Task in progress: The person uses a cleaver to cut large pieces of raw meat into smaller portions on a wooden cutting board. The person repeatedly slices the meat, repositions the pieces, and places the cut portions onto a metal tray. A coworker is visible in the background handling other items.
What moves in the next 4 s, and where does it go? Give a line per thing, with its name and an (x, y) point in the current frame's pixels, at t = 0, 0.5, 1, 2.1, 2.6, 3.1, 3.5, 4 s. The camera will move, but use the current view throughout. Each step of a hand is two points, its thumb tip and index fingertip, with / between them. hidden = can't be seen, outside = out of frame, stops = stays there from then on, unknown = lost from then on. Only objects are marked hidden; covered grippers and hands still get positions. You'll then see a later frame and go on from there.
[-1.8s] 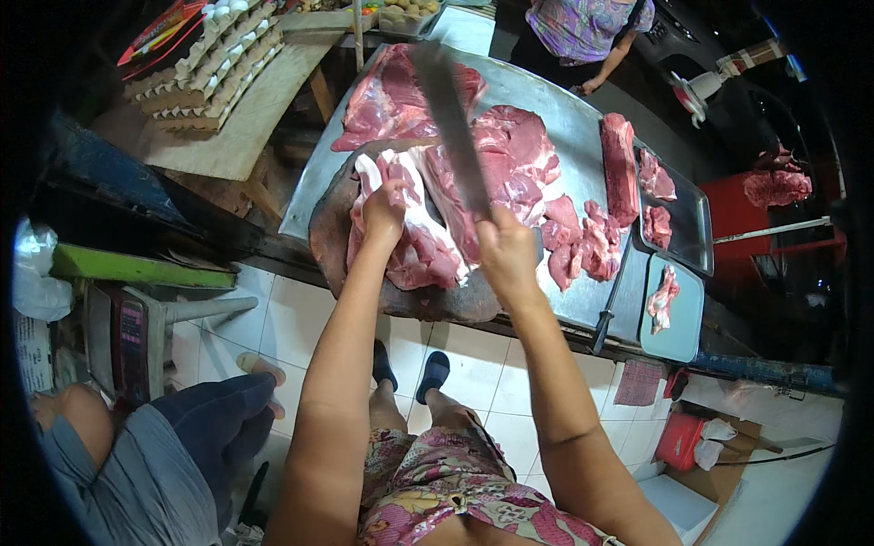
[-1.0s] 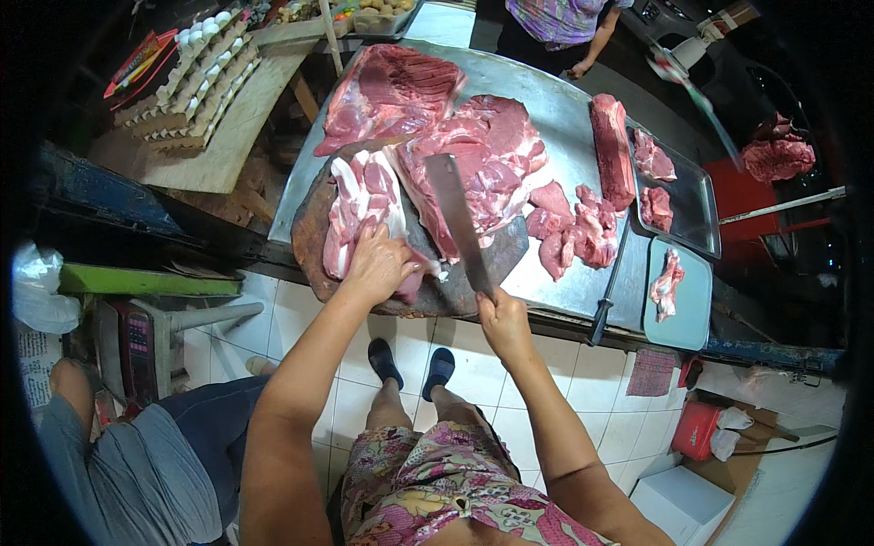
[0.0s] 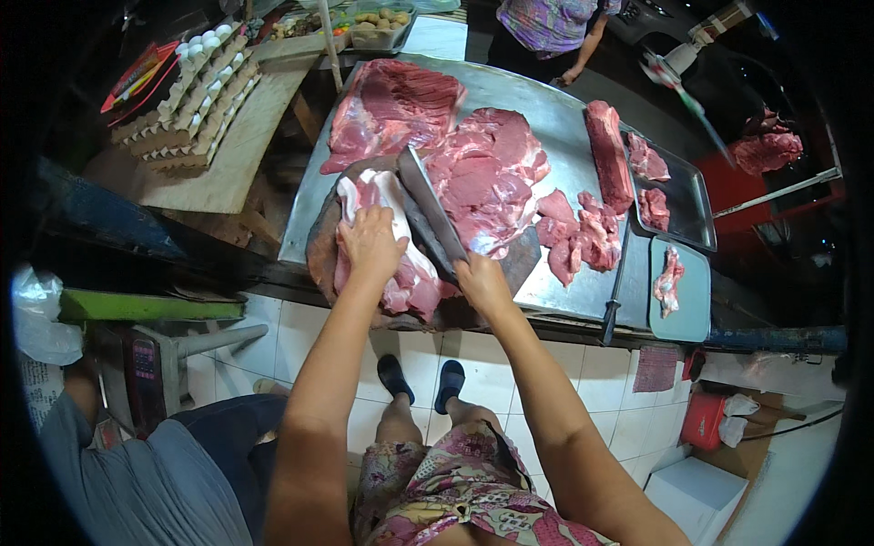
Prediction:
metal cleaver: (432, 207) (490, 212) (474, 253) (700, 113) (449, 208) (685, 107) (442, 146) (429, 185)
fat-edged pork slice: (404, 253) (385, 234) stops
fat-edged pork slice: hidden hidden hidden hidden (425, 209) (435, 221) (439, 223) (430, 231)
left hand: (401, 238)/(391, 216) (454, 259)/(451, 250) (469, 256)/(461, 243) (435, 249)/(418, 226) (438, 219)/(411, 197) (431, 212)/(413, 204) (424, 209)/(409, 210) (417, 219)/(403, 217)
right hand: (461, 260)/(467, 267) (508, 286)/(508, 296) (503, 306)/(510, 311) (604, 213)/(584, 237) (476, 265)/(482, 269) (542, 154)/(518, 175) (483, 220)/(486, 225) (461, 230)/(468, 235)

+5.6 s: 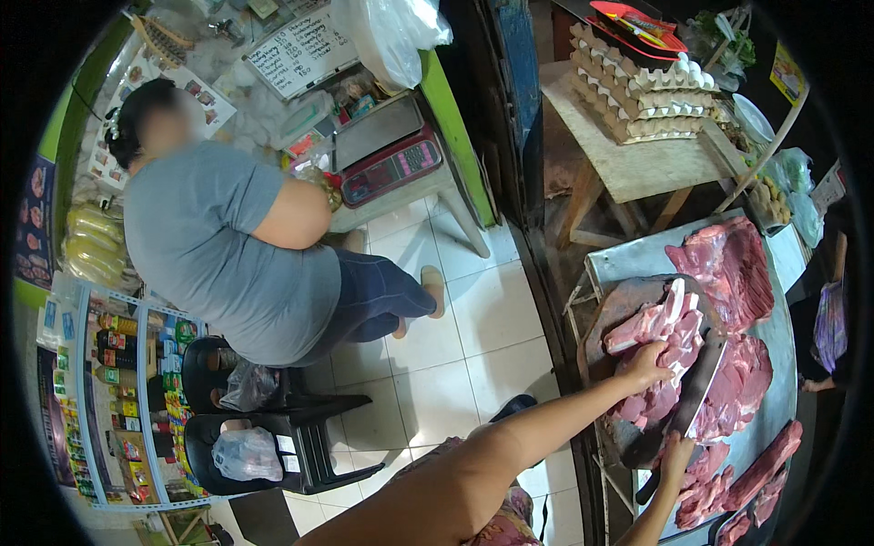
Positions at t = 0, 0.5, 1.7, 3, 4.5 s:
metal cleaver: (698, 386) (694, 388) (687, 419) (663, 486) (713, 379)
left hand: (670, 374)/(666, 345) (670, 382)/(667, 352) (667, 409)/(677, 396) (707, 354)/(717, 349) (716, 348)/(718, 344)
right hand: (678, 426)/(668, 440) (674, 433)/(665, 448) (654, 470)/(647, 473) (617, 525)/(604, 529) (684, 411)/(672, 423)

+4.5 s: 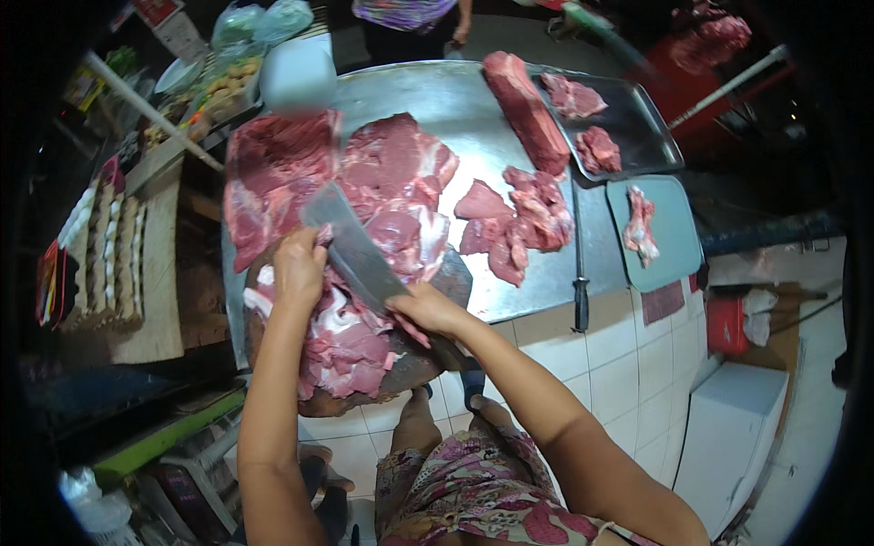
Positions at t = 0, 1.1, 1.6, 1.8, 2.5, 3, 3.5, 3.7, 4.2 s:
metal cleaver: (355, 253) (481, 263) (404, 231) (745, 248) (450, 14) (349, 238) (326, 155) (332, 238) (327, 242)
fat-edged pork slice: hidden hidden hidden hidden hidden (350, 273) (362, 275) (355, 286) (346, 293)
left hand: (319, 246)/(317, 240) (396, 281)/(359, 255) (382, 303)/(358, 290) (379, 303)/(357, 292) (367, 285)/(340, 275) (342, 253)/(309, 230) (329, 260)/(298, 253) (319, 268)/(291, 264) (306, 280)/(281, 273)
right hand: (386, 300)/(398, 315) (514, 332)/(515, 342) (467, 324)/(462, 326) (612, 271)/(559, 287) (435, 274)/(425, 289) (400, 285)/(408, 287) (355, 250)/(366, 264) (384, 273)/(394, 275) (378, 275)/(388, 276)

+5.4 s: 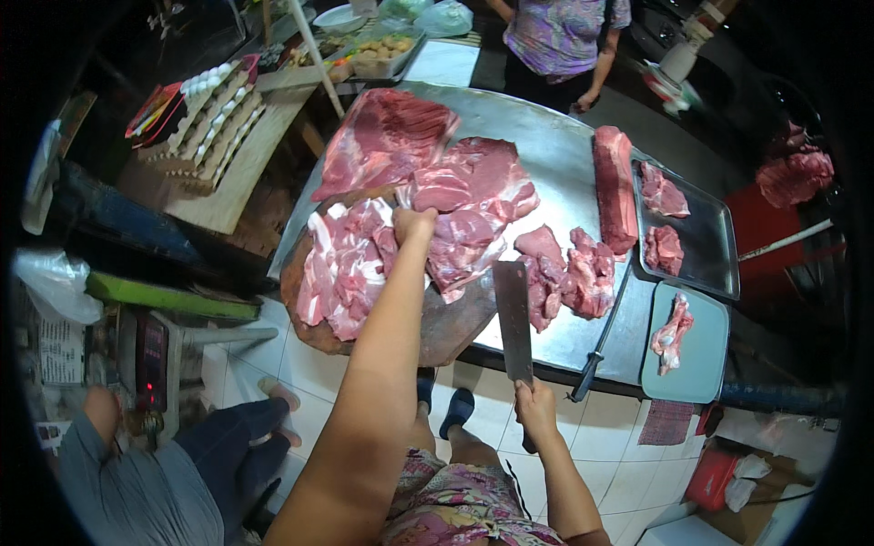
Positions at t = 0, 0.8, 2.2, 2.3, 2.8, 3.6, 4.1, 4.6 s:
metal cleaver: (513, 319) (519, 306) (530, 306) (548, 315) (599, 318) (542, 284) (515, 277) (517, 285)
left hand: (435, 212)/(401, 212) (418, 230)/(389, 217) (465, 311)/(464, 304) (458, 317)/(460, 312) (473, 317)/(475, 312) (407, 275)/(407, 281) (411, 272)/(411, 265) (417, 264)/(409, 250)
right hand: (519, 381)/(517, 394) (514, 370)/(512, 385) (547, 372)/(547, 382) (561, 378)/(559, 387) (597, 375)/(592, 384) (557, 345)/(557, 354) (535, 337)/(537, 349) (533, 345)/(535, 358)

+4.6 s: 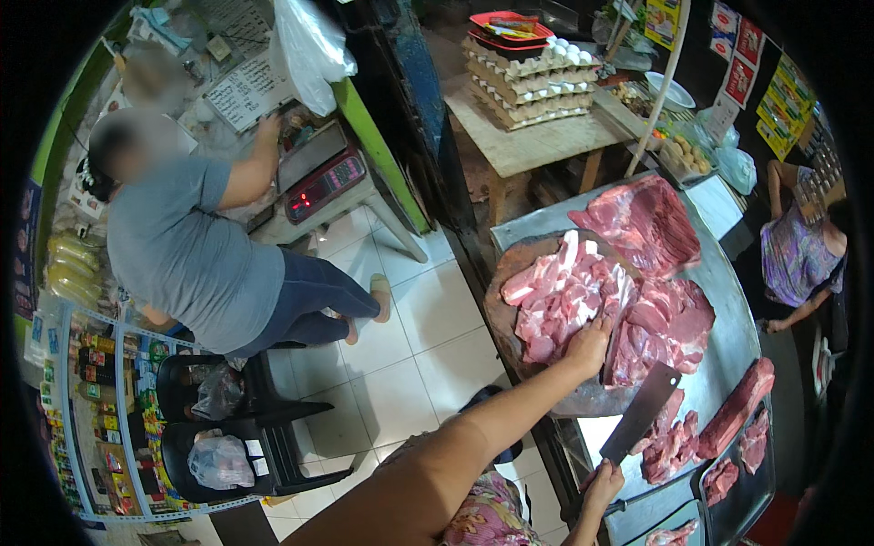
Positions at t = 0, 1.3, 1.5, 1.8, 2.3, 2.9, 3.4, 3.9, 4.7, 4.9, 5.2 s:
metal cleaver: (640, 412) (636, 392) (634, 407) (640, 427) (646, 451) (639, 478) (632, 484) (635, 481) (640, 478) stops
left hand: (602, 335)/(604, 320) (604, 336)/(604, 321) (600, 340)/(602, 322) (595, 349)/(600, 325) (590, 343)/(592, 324) (587, 354)/(589, 337) (583, 369)/(585, 359) (579, 381)/(580, 364) stops
right hand: (608, 458)/(600, 467) (610, 445)/(602, 457) (606, 456)/(599, 465) (605, 471)/(597, 478) (606, 490)/(597, 496) (595, 512)/(588, 517) (591, 517)/(583, 521) (594, 513)/(583, 517) (596, 512)/(586, 514) stops

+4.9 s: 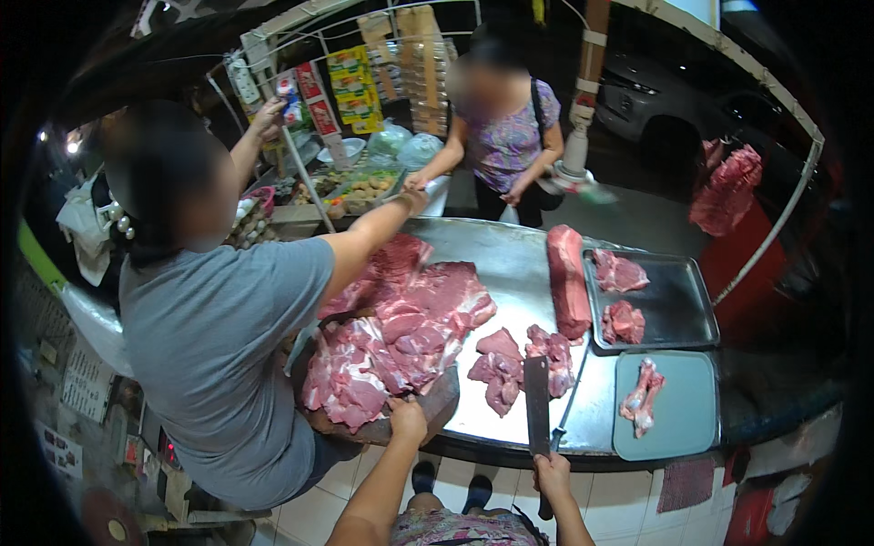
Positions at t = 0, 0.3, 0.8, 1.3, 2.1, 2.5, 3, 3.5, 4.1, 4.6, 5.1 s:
metal cleaver: (538, 404) (533, 404) (534, 403) (512, 401) (503, 390) (481, 379) (479, 385) (454, 333) (475, 357) (422, 342) (411, 358)
thick fatty pork slice: hidden hidden (387, 358) (387, 358) (395, 360) (402, 359) (387, 360) (399, 359) (374, 373) (346, 360) (349, 366)
left hand: (413, 404)/(406, 398) (415, 406)/(407, 397) (416, 405)/(407, 395) (417, 408)/(411, 395) (396, 354)/(388, 345) (387, 360)/(388, 349) (370, 359)/(369, 363) (403, 371)/(398, 366) (365, 361)/(364, 355) (334, 350)/(333, 345) (337, 354)/(336, 353)
right hand: (538, 456)/(535, 464) (537, 455)/(535, 462) (537, 454)/(535, 461) (523, 450)/(525, 459) (504, 443)/(505, 453) (475, 436)/(474, 447) (487, 436)/(491, 446) (476, 388)/(478, 400) (485, 411)/(485, 421) (447, 390)/(452, 399) (436, 394)/(442, 404)

